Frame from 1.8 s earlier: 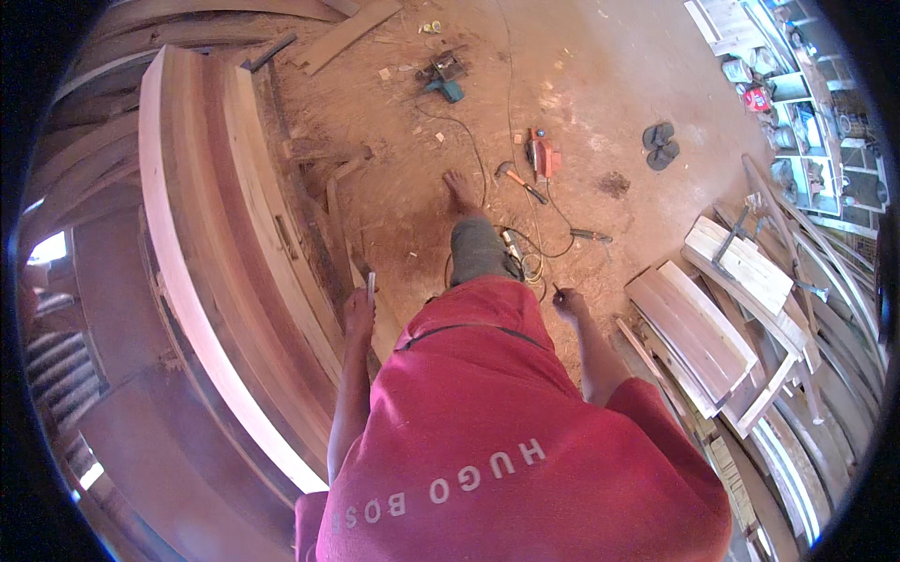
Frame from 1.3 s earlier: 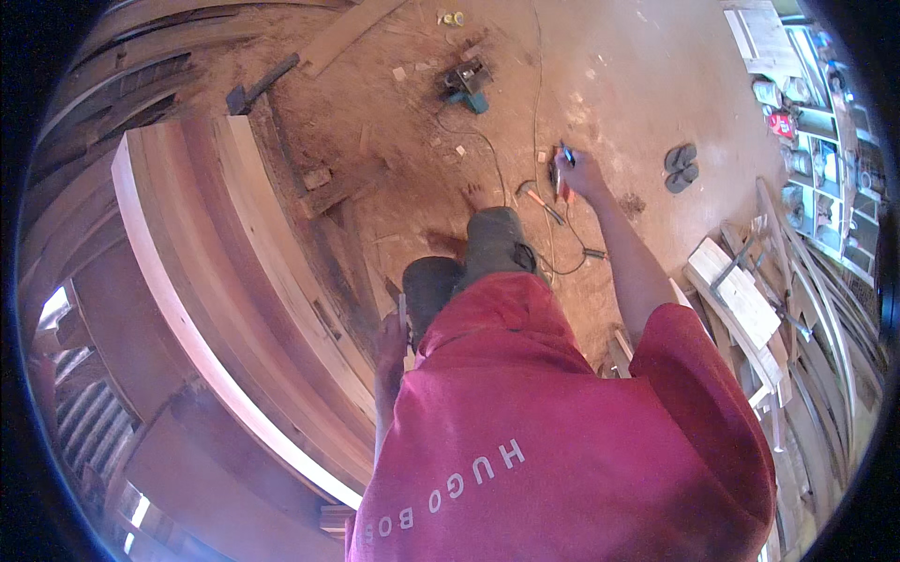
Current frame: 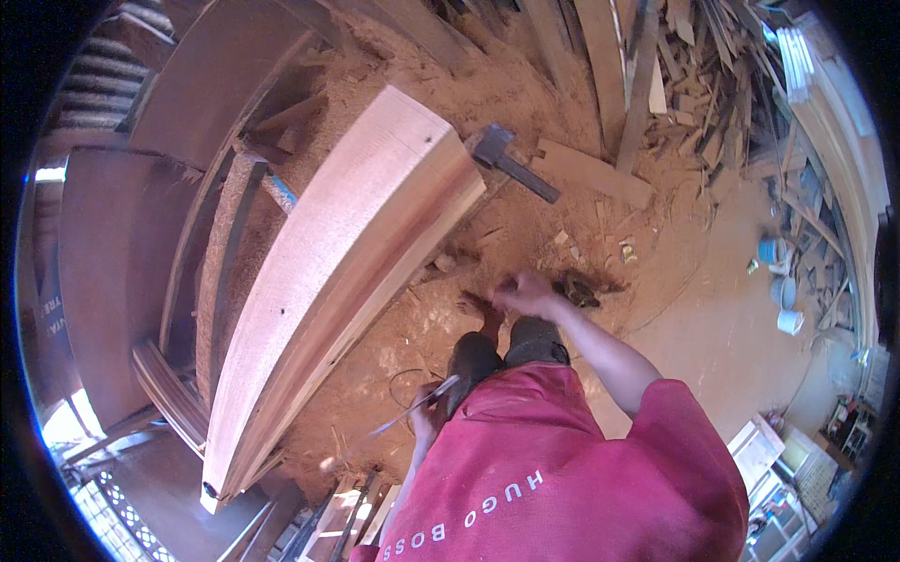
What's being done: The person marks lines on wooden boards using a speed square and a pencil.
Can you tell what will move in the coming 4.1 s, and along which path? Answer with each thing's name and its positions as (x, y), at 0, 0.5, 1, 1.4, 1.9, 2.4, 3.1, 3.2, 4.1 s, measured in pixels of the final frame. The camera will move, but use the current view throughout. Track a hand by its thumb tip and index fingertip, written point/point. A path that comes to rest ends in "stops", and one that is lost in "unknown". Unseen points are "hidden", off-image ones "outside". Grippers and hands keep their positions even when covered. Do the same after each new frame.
steel try square with green handle: (419, 403) (286, 451) (267, 361) (268, 315) (257, 314) (259, 332) (236, 341) (235, 341) (217, 339)
large laminated wooden panel: (330, 281) (339, 294) (330, 307) (335, 302) (337, 309) (340, 313) (348, 286) stops
left hand: (445, 391)/(437, 384) (286, 435)/(290, 416) (270, 332)/(273, 302) (268, 284)/(278, 264) (257, 281)/(269, 260) (256, 304)/(268, 283) (236, 315)/(245, 292) (234, 317)/(245, 294) (214, 317)/(227, 302)
right hand: (493, 292)/(496, 290) (476, 158)/(483, 157) (457, 153)/(464, 151) (455, 151)/(461, 149) (456, 153)/(461, 152) (456, 159)/(460, 158) (460, 175)/(461, 174) (460, 176)/(462, 176) (451, 164)/(460, 171)

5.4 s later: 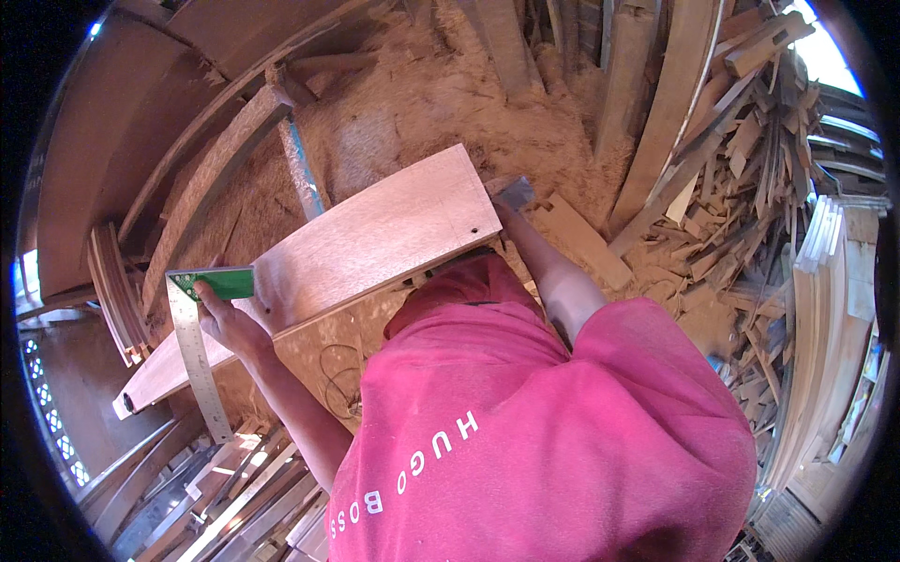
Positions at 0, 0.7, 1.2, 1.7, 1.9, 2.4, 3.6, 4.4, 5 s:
steel try square with green handle: (190, 309) (192, 300) (192, 300) (214, 293) (212, 301) (225, 446) (379, 348) (465, 231) (483, 236)
black pen: hidden hidden hidden hidden hidden hidden (425, 332) (483, 262) (515, 272)
large laminated wooden panel: (316, 270) (319, 267) (321, 279) (322, 285) (314, 288) (323, 296) (412, 262) stops
left hand: (194, 283)/(211, 261) (197, 281)/(216, 261) (200, 275)/(218, 258) (229, 269)/(239, 257) (221, 275)/(241, 266) (209, 413)/(208, 394) (411, 347)/(394, 336) (446, 270)/(470, 256) (458, 262)/(488, 254)
right hand: (476, 198)/(468, 206) (483, 207)/(478, 212) (486, 209)/(480, 217) (500, 208)/(497, 215) (506, 197)/(504, 203) (530, 192)/(527, 194) (415, 337)/(408, 331) (468, 251)/(464, 238) (524, 262)/(517, 246)

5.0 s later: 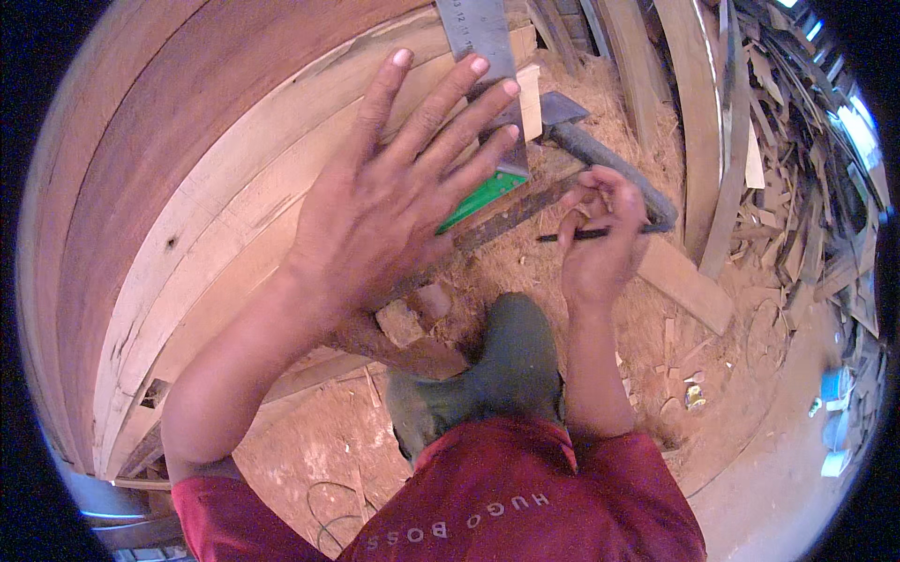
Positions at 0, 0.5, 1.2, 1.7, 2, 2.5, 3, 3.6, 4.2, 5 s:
steel try square with green handle: (487, 84) (463, 53) (450, 44) (460, 43) (466, 50) (471, 47) (415, 60) (405, 69) (396, 77) (398, 71)
black pen: (598, 233) (604, 160) (596, 139) (589, 131) (588, 174) (666, 73) (611, 155) (572, 160) (563, 161) (545, 154)
left hand: (454, 221)/(514, 132) (451, 231)/(516, 128) (447, 231)/(513, 131) (443, 235)/(514, 126) (440, 228)/(512, 130) (447, 223)/(521, 128) (416, 254)/(475, 144) unknown
right hand: (611, 180)/(582, 173) (589, 146)/(592, 128) (569, 127)/(581, 110) (565, 118)/(574, 101) (562, 164)/(574, 152) (583, 64)/(569, 43) (579, 135)/(596, 114) (533, 141)/(547, 124) (523, 140)/(537, 123) (511, 137)/(521, 116)

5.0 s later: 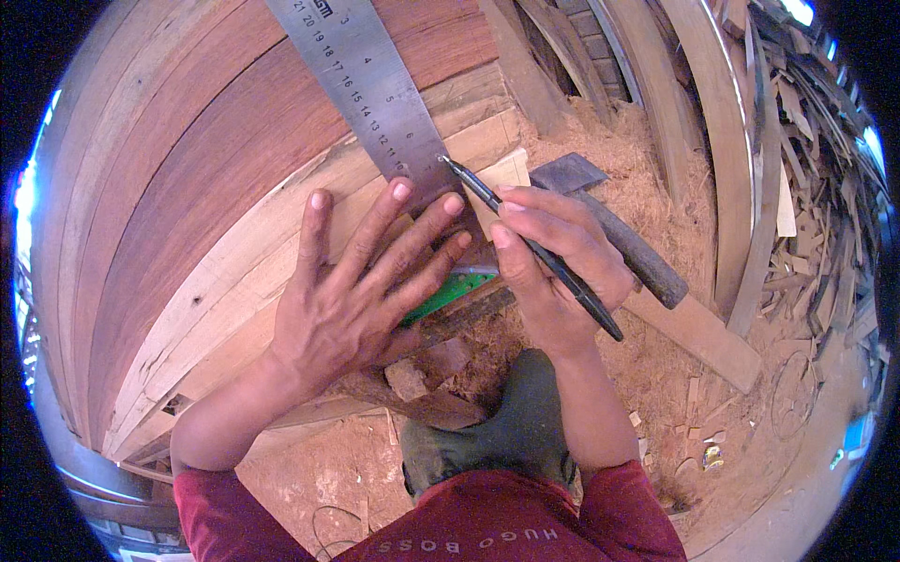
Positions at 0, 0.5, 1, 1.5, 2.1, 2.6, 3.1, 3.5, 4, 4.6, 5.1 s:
steel try square with green handle: (406, 148) (408, 148) (412, 151) (414, 150) (312, 220) (268, 260) (282, 256) stops
black pen: (532, 249) (539, 251) (544, 251) (570, 264) (573, 286) (369, 364) (354, 355) (347, 355) (333, 359) (374, 404) (351, 380)
left hand: (415, 335)/(460, 238) (419, 333)/(459, 237) (419, 329)/(458, 236) (412, 324)/(463, 237) (341, 357)/(356, 295) (296, 387)/(308, 333) (294, 393)/(306, 334) (296, 388)/(315, 334) (296, 382)/(315, 334) stops
right hand: (500, 231)/(508, 211) (503, 230)/(514, 210) (510, 228)/(523, 215) (520, 255)/(523, 239) (534, 252)/(564, 228) (339, 340)/(336, 329) (325, 334)/(324, 320) (322, 333)/(318, 318) (312, 333)/(300, 327) (359, 374)/(346, 376) (330, 349)/(318, 345)

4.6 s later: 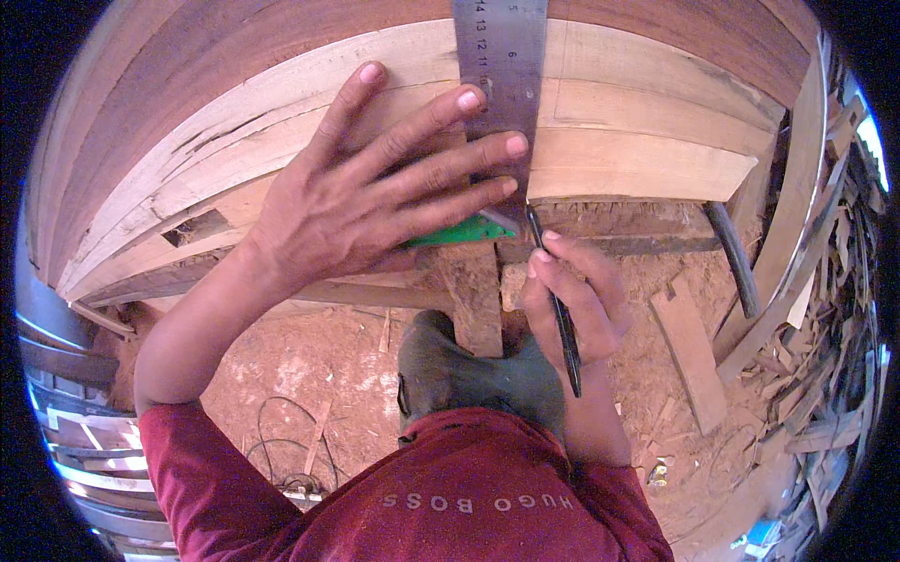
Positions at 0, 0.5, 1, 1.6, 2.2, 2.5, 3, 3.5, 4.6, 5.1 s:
steel try square with green handle: (505, 91) (501, 93) (503, 96) (507, 93) (503, 92) (501, 90) (522, 93) (520, 92) (515, 89) (600, 164)
black pen: (557, 298) (605, 260) (600, 236) (581, 235) (629, 210) (678, 170) (622, 244) (612, 235) (656, 222) (716, 318)
left hand: (417, 245)/(505, 187) (415, 241)/(506, 190) (415, 238)/(505, 192) (421, 245)/(506, 190) (417, 248)/(508, 186) (420, 252)/(510, 188) (428, 250)/(525, 188) (424, 257)/(526, 188) (430, 257)/(525, 186) (509, 339)/(540, 315)
right hand: (538, 260)/(543, 255) (574, 215)/(587, 205) (563, 190)/(578, 178) (550, 195)/(563, 180) (548, 196)/(550, 185) (617, 99)/(624, 72) (587, 187)/(606, 177) (580, 177)/(595, 168) (592, 116)/(597, 104) (750, 275)/(760, 246)

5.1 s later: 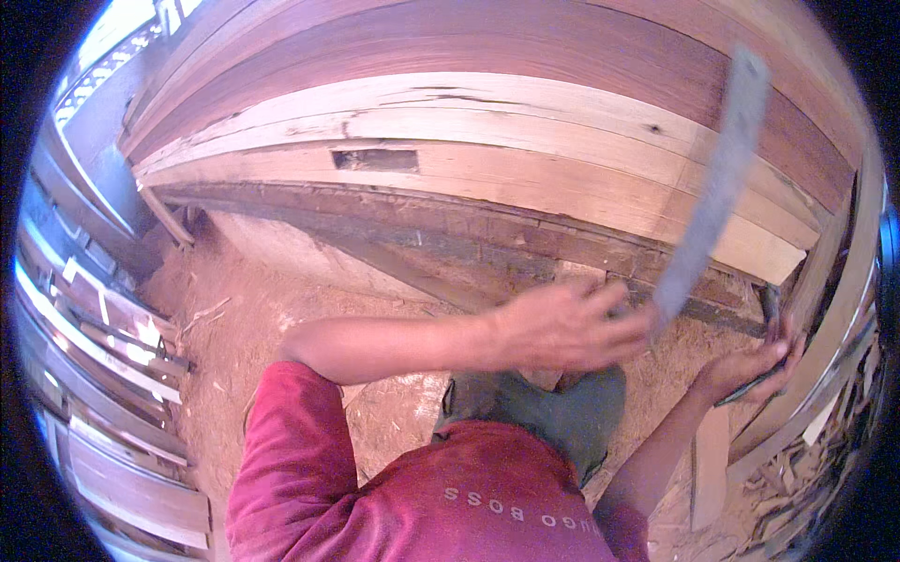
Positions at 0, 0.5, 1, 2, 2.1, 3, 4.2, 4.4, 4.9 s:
steel try square with green handle: (700, 232) (761, 423) (568, 426) (148, 269) (136, 268) (209, 222) (278, 136) (274, 138) (276, 143)
black pen: (752, 382) (713, 369) (621, 377) (181, 312) (140, 297) (242, 261) (294, 214) (300, 240) (241, 209)
left hand: (601, 348)/(630, 336) (664, 455)/(686, 450) outside/(758, 549) (118, 298)/(133, 292) (117, 302)/(130, 299) (178, 264)/(181, 232) (251, 199)/(263, 175) stops
right hand: (785, 347)/(797, 330) (699, 361)/(699, 346) (635, 416)/(630, 415) (157, 315)/(186, 323) (124, 294)/(152, 297) (218, 254)/(231, 259) (272, 195)/(287, 191) (291, 207)/(304, 207) (235, 197)/(258, 184)

